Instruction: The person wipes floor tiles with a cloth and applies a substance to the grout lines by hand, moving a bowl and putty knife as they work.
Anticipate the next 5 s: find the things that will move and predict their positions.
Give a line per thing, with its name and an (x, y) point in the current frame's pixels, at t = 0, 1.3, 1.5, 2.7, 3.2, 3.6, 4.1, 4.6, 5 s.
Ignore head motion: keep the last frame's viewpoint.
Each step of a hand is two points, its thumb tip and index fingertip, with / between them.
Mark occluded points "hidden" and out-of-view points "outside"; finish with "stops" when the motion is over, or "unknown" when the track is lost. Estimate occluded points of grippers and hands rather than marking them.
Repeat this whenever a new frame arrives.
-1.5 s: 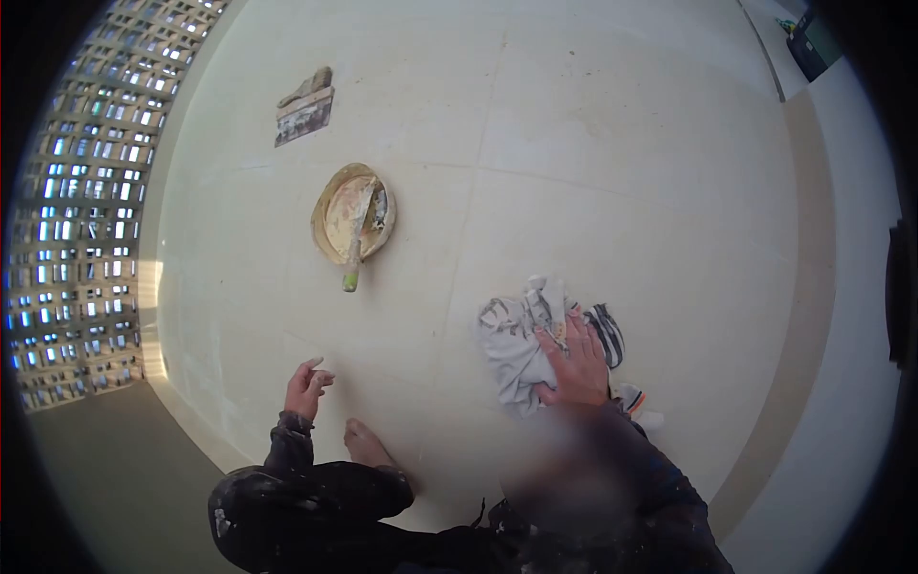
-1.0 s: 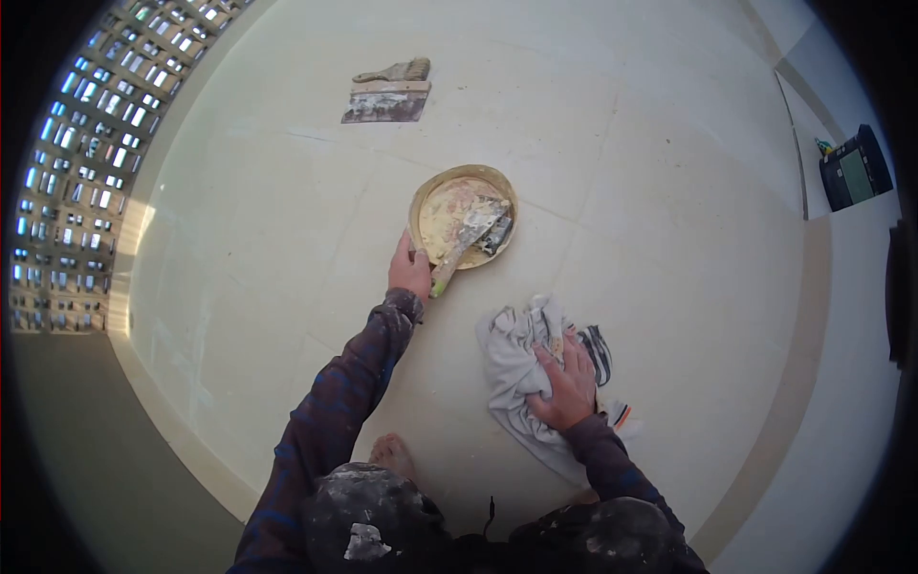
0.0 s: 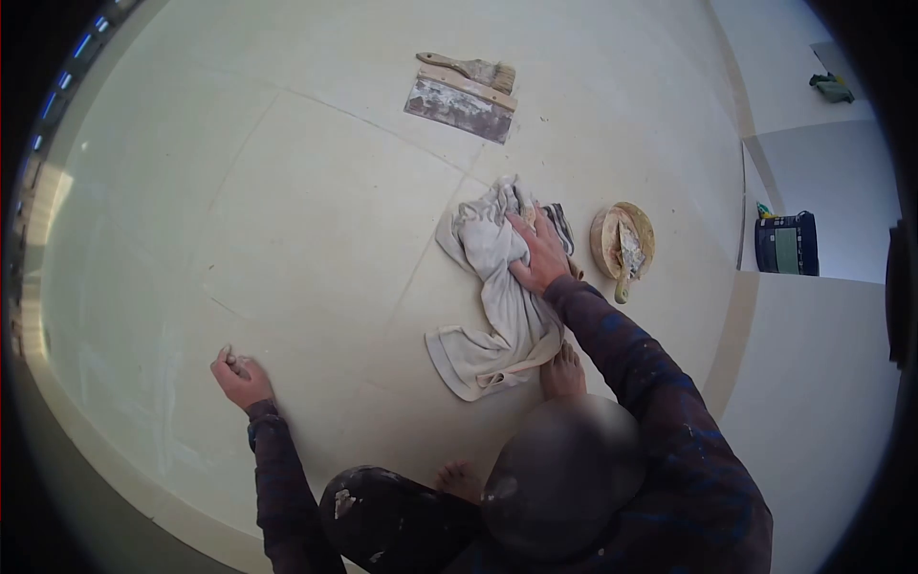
light grey cloth with striped trim: (502, 284) (392, 180) (406, 190) (259, 226) (271, 333) (255, 336) (284, 354) (269, 335) (337, 325)
left hand: (238, 358)/(226, 345) (241, 359)/(223, 342) (240, 359)/(222, 340) (225, 363)/(213, 356) (209, 376)/(207, 378) (211, 373)/(203, 375) (241, 453)/(223, 457) (258, 440)/(229, 439) (296, 432)/(255, 426)
right hand: (512, 265)/(512, 216) (408, 170)/(378, 140) (397, 171)/(365, 141) (250, 211)/(223, 196) (253, 315)/(220, 304) (219, 307)/(188, 303) (262, 328)/(224, 338) (253, 323)/(228, 343) (320, 333)/(281, 346)

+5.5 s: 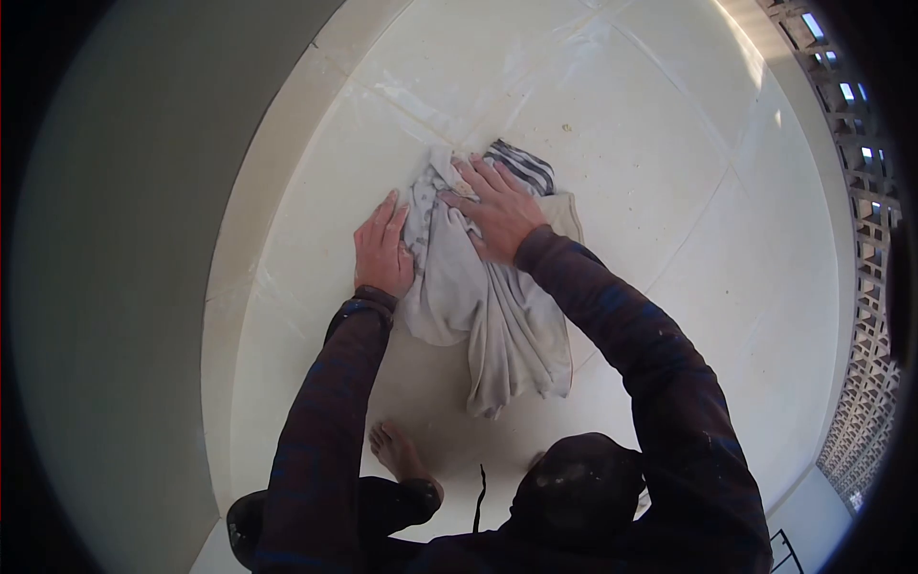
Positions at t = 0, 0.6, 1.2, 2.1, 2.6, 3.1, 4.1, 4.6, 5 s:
light grey cloth with striped trim: (488, 265) (502, 285) (523, 281) (572, 315) (489, 212) (479, 148) (537, 68) (542, 94) (521, 96)
left hand: (398, 241)/(403, 201) (388, 231)/(379, 192) (387, 228)/(376, 189) (385, 226)/(374, 189) (390, 227)/(376, 190) (386, 219)/(372, 191) (389, 220)/(373, 202) stops
right hand: (476, 238)/(451, 197) (503, 258)/(481, 219) (524, 263)/(505, 223) (586, 305)/(576, 261) (485, 165)/(482, 118) (476, 130)/(505, 93) (561, 43)/(583, 21) (567, 84)/(575, 56) (536, 77)/(540, 45)

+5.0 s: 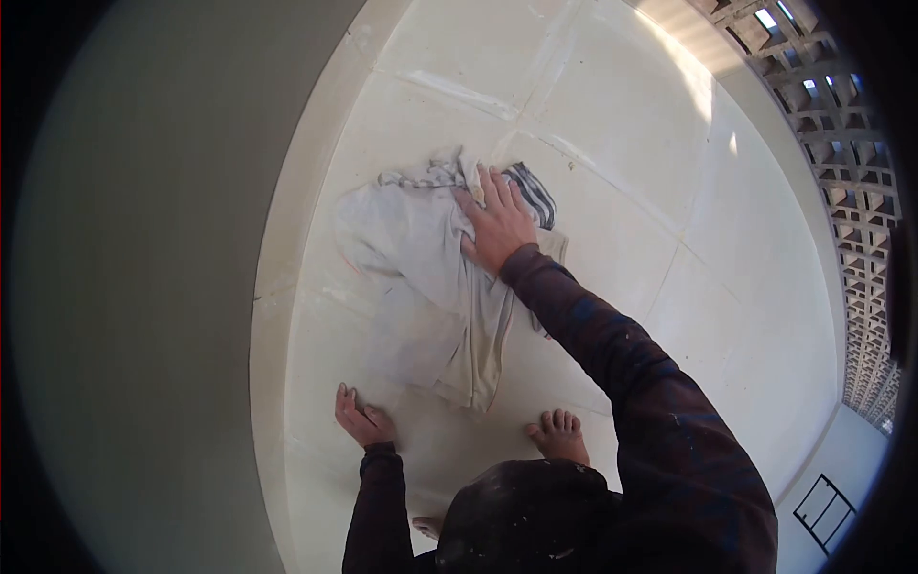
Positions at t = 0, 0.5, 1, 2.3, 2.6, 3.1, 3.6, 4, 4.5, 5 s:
light grey cloth with striped trim: (448, 265) (439, 234) (446, 235) (434, 367) (438, 375) (431, 285) (423, 289) (418, 295) (412, 310) (425, 286)
left hand: (365, 398)/(349, 384) (364, 398)/(348, 384) (366, 398)/(351, 385) (333, 391)/(326, 381) (395, 286)/(364, 275) (491, 244)/(492, 210) (474, 241)/(476, 209) (464, 245)/(469, 214) (457, 265)/(461, 234) (478, 253)/(485, 225)
right hand: (458, 236)/(456, 191) (450, 207)/(463, 165) (468, 188)/(478, 146) (444, 379)/(431, 344) (553, 296)/(544, 276) (589, 250)/(585, 227) stops

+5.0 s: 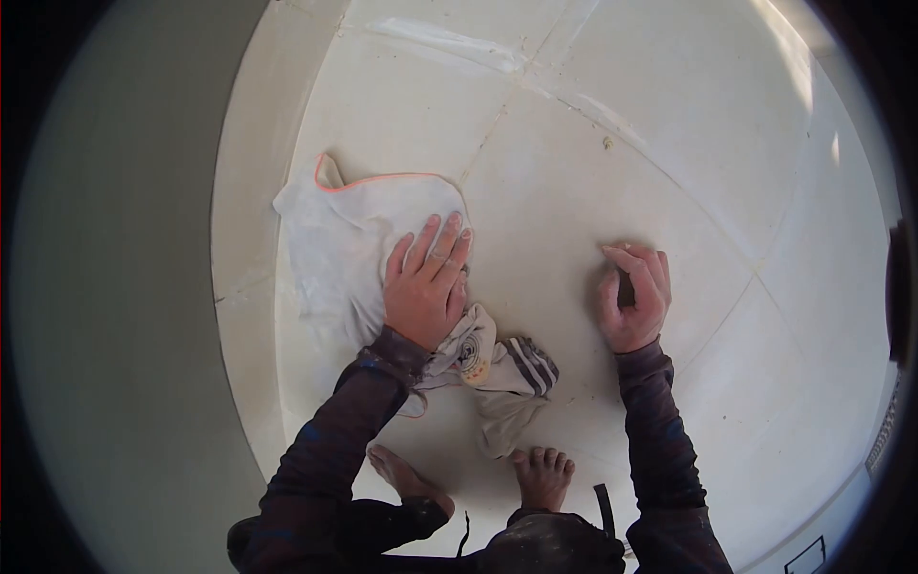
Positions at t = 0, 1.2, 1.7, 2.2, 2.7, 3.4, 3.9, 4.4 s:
light grey cloth with striped trim: (404, 287) (471, 279) (484, 337) (503, 326) (524, 361) (476, 297) (504, 357) (381, 348)
round beige grout bowl with putty knife: hidden hidden outside outside outside (694, 435) (711, 451) (694, 428)
left hand: (456, 262)/(468, 224) (623, 282)/(639, 243) (685, 235)/(683, 226) (564, 131)/(546, 128) (548, 250)/(554, 215) (553, 196)/(545, 130) (573, 315)/(615, 260) (431, 373)/(433, 327)
right hand: (617, 272)/(612, 246) (536, 461)/(536, 448) (613, 529)/(612, 529) (543, 563)/(545, 563) (567, 491)/(585, 482) (620, 437)/(622, 430) (667, 484)/(688, 463) (648, 471)/(672, 447)

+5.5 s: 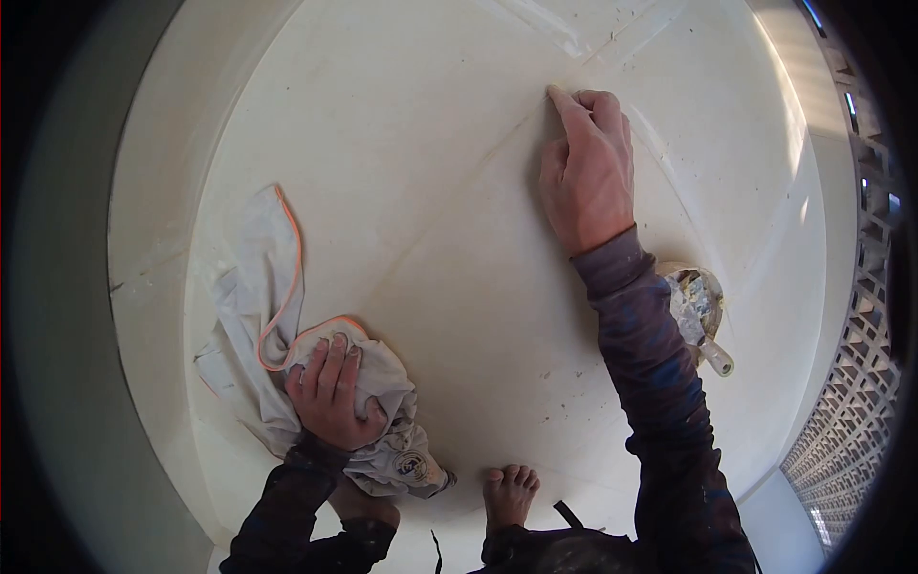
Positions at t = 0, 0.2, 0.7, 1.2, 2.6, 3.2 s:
light grey cloth with striped trim: (318, 376) (320, 377) (320, 376) (319, 375) (334, 363) (353, 328)
left hand: (370, 392)/(349, 347) (370, 392)/(349, 346) (369, 392)/(348, 345) (368, 391)/(348, 344) (394, 335)/(366, 266) (430, 365)/(405, 311)
right hand: (558, 137)/(557, 90) (547, 166)/(535, 111) (573, 143)/(575, 93) (530, 184)/(519, 133) (557, 223)/(537, 182) (613, 294)/(618, 314)

